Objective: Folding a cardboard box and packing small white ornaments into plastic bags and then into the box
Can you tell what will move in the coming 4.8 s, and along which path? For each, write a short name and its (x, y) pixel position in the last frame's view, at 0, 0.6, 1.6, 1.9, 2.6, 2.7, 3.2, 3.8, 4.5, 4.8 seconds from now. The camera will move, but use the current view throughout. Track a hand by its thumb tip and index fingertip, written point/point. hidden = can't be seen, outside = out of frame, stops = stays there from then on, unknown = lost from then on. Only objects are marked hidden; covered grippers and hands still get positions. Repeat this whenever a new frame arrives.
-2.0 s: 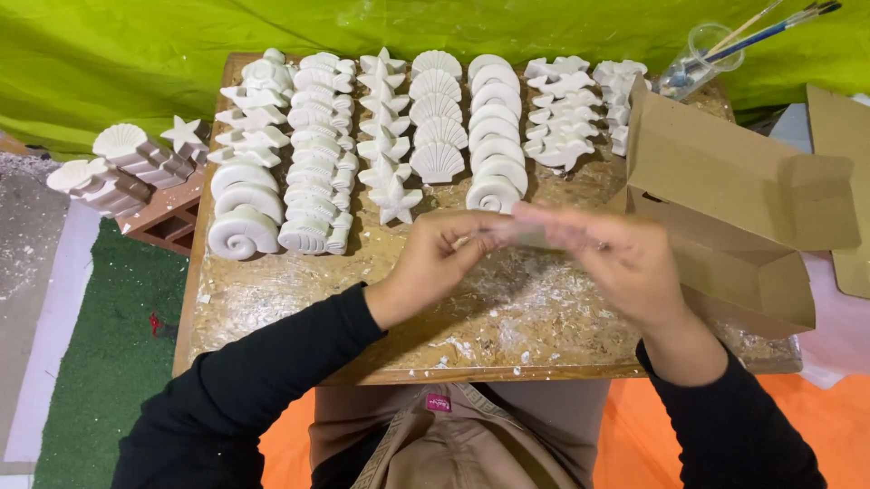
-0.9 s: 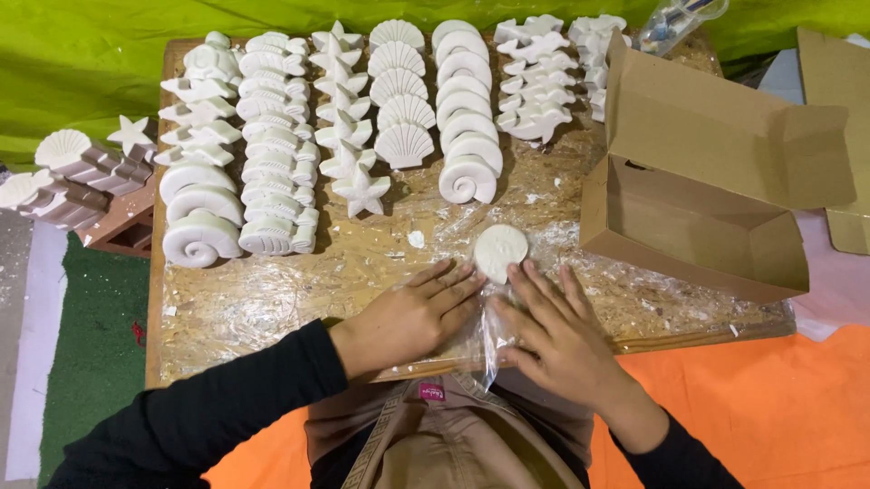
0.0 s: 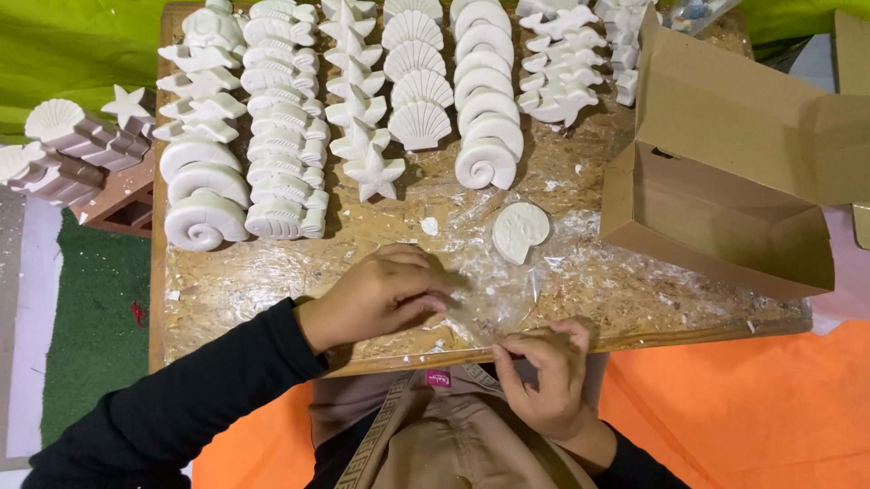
left hand: (449, 311)/(465, 288) (452, 298)/(470, 283) (454, 310)/(457, 300) (455, 308)/(463, 300) (467, 287)/(459, 280) (467, 288)/(455, 279) (466, 299)/(456, 299) (472, 286)/(484, 274) (470, 281)/(476, 272) (473, 295)/(474, 282)
right hand: (494, 347)/(506, 345) (499, 338)/(495, 338) (477, 348)/(498, 335) (496, 334)/(495, 336) (514, 326)/(505, 324) (515, 330)/(505, 326) (482, 332)/(506, 329) (524, 318)/(514, 307) (503, 316)/(512, 298) (504, 322)/(520, 320)

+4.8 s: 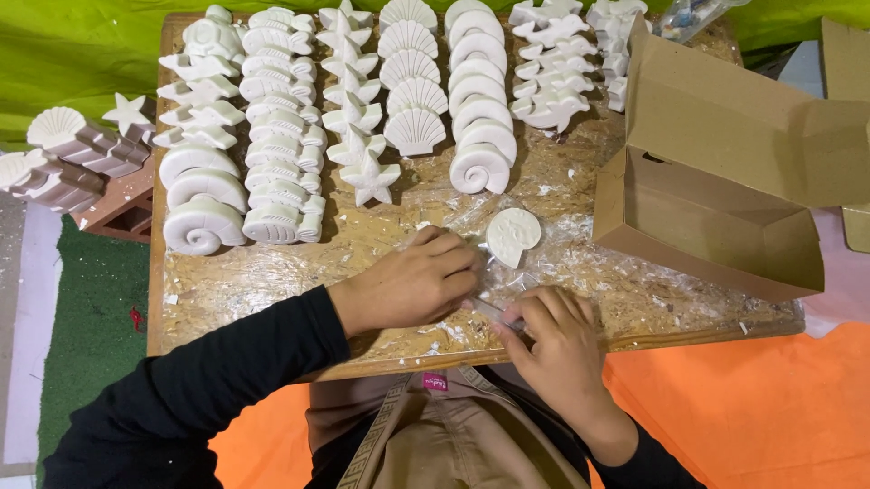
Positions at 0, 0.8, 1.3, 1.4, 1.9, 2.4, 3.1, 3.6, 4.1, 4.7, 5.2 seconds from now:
white spiral shell ornament in a clear plastic bag: (510, 244) (514, 249) (518, 246) (519, 245) (519, 241) (516, 243) (511, 247) (509, 248) (508, 249) (499, 257) (505, 265)
left hand: (466, 298)/(467, 286) (498, 248)/(494, 244) (501, 229)/(500, 228) (504, 237)/(502, 235) (503, 251)/(498, 200) (493, 265)/(508, 244) (475, 292)/(505, 265) (463, 298)/(489, 269) (454, 291)/(464, 280) (467, 289)/(471, 291) (502, 259)/(503, 234)
right hand: (497, 325)/(513, 323) (540, 269)/(535, 287) (545, 254)/(547, 259) (542, 262)/(538, 250) (549, 254)/(567, 214) (534, 274)/(535, 254) (531, 302)/(545, 253) (527, 297)/(529, 290) (521, 315)/(517, 304) (512, 316)/(500, 308) (534, 274)/(523, 280)

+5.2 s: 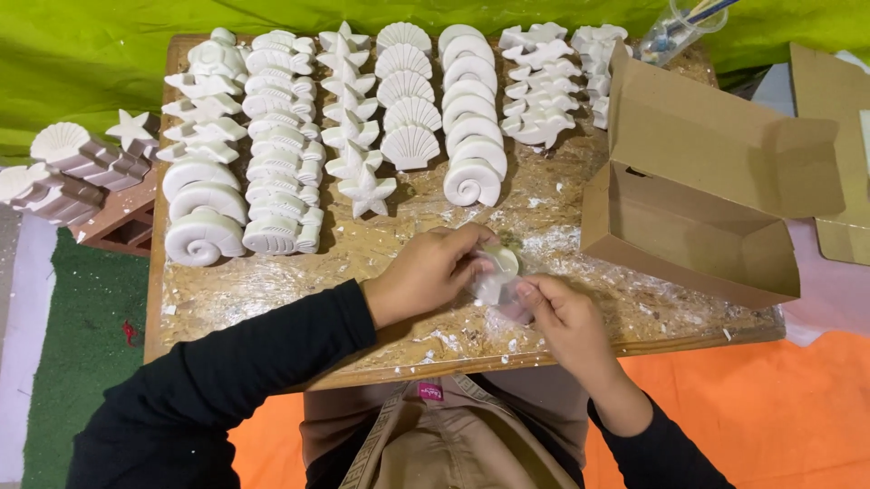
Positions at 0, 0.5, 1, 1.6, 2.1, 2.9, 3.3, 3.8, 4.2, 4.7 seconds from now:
white spiral shell ornament in a clear plastic bag: (496, 273) (499, 274) (502, 270) (504, 270) (503, 286) (674, 283) (663, 224) (634, 237) (618, 235) (623, 233)
left hand: (493, 268)/(493, 243) (492, 256)/(495, 243) (494, 277)/(494, 238) (488, 282)/(496, 243) (488, 295)/(504, 267) (667, 347)/(667, 340) (611, 248)/(601, 203) (609, 242)/(589, 210) stops
right hand: (524, 282)/(514, 288) (521, 276)/(536, 277) (521, 272)/(529, 254) (493, 298)/(517, 261) (497, 311)/(520, 279) (677, 294)/(664, 247) (662, 219)/(651, 189) (625, 229)/(620, 209) (613, 228)/(619, 199) (634, 255)/(618, 209)

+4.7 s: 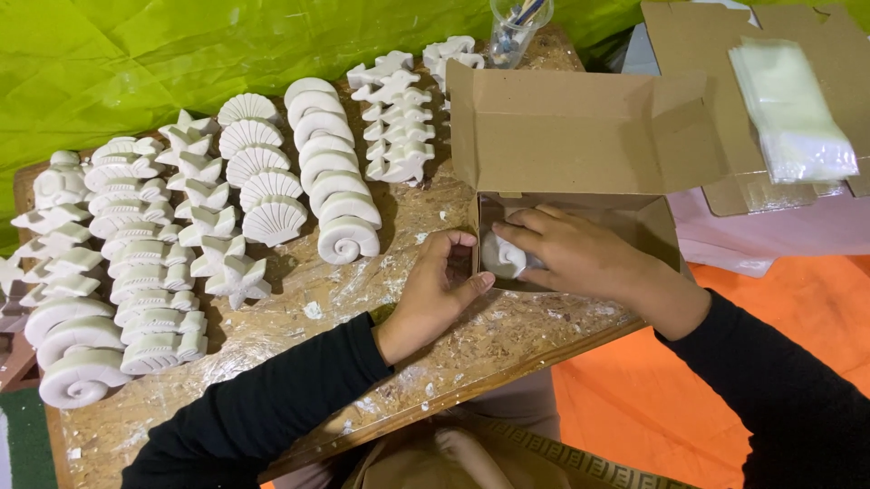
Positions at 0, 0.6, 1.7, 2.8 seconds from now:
left hand: (493, 279)/(472, 243) (494, 278)/(473, 242) (423, 327)/(384, 360) (410, 368)/(414, 359)
right hand: (524, 276)/(499, 231) (515, 275)/(495, 232) (510, 242)/(525, 236) (794, 149)/(787, 156)

